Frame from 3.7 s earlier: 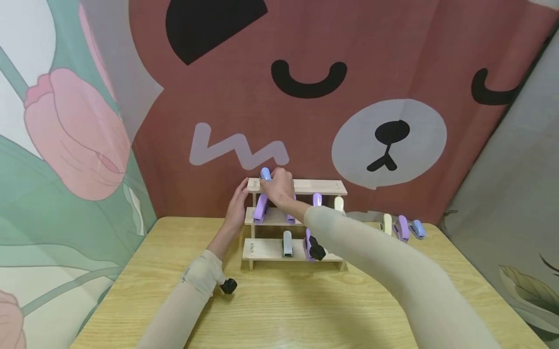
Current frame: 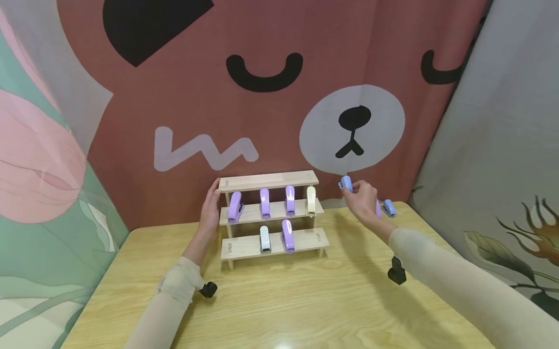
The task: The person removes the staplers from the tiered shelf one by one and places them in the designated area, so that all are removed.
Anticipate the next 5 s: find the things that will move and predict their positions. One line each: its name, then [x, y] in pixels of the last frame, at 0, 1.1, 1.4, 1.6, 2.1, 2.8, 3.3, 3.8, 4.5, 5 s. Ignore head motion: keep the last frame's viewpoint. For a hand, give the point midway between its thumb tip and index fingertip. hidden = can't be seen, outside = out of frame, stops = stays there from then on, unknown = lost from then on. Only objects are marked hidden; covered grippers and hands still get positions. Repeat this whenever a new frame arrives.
small blue stapler: [347, 184] [349, 206] [348, 208] [347, 210] [347, 210] hidden hidden hidden [347, 212] [347, 212]
right hand: [351, 188] [352, 211] [350, 213] [350, 216] [350, 217] [346, 209] [338, 208] [326, 203] [314, 211] [315, 214]

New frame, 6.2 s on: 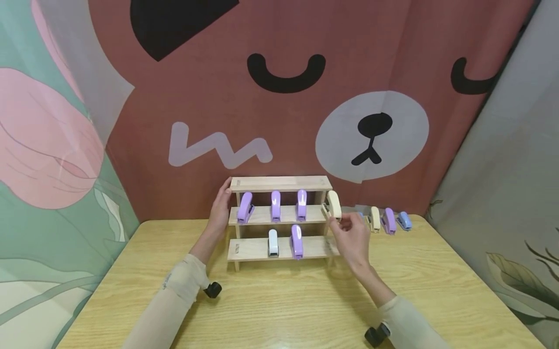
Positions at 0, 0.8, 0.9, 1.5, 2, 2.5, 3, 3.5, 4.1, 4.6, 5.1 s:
cream stapler: [333, 205] [360, 208] [365, 209] [394, 214] [409, 220] [425, 228] [425, 235] [422, 237] stops
right hand: [337, 220] [366, 223] [371, 224] [399, 227] [414, 232] [431, 239] [431, 246] [430, 250] [429, 252] [435, 240] [419, 227]

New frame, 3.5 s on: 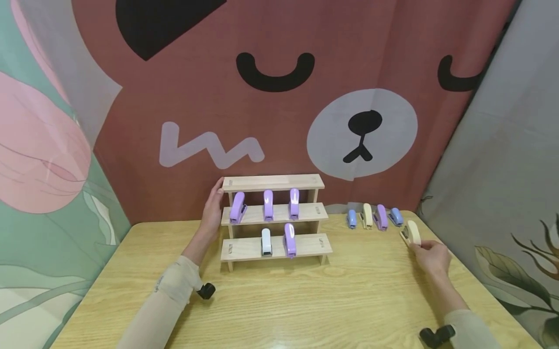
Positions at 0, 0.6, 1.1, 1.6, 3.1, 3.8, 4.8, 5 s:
right hand: [421, 245] [420, 247] [425, 235] [410, 223] [311, 211] [296, 213] [300, 213] [302, 212]

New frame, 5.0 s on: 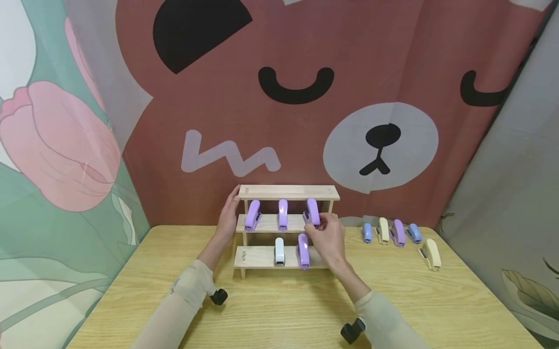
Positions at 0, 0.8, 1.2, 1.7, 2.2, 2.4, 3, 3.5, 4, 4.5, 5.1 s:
purple stapler: [313, 212] [330, 211] [342, 213] [358, 220] [373, 225] [381, 228] [399, 236] [409, 243] [412, 248] [409, 250] [410, 252]
right hand: [316, 222] [331, 221] [340, 224] [360, 231] [375, 236] [381, 239] [402, 245] [410, 251] [412, 260] [412, 261] [414, 265]

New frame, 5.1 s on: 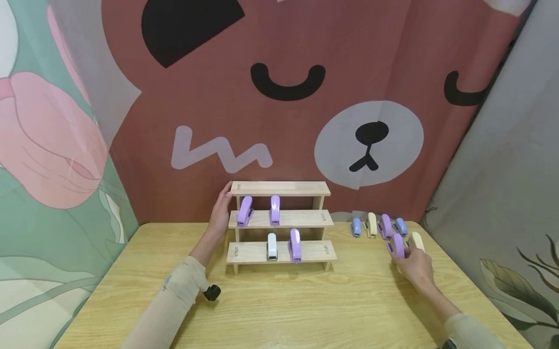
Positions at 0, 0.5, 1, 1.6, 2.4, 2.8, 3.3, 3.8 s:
right hand: [401, 258] [404, 255] [403, 239] [377, 225] [323, 220] [300, 220] [281, 220] [276, 219]

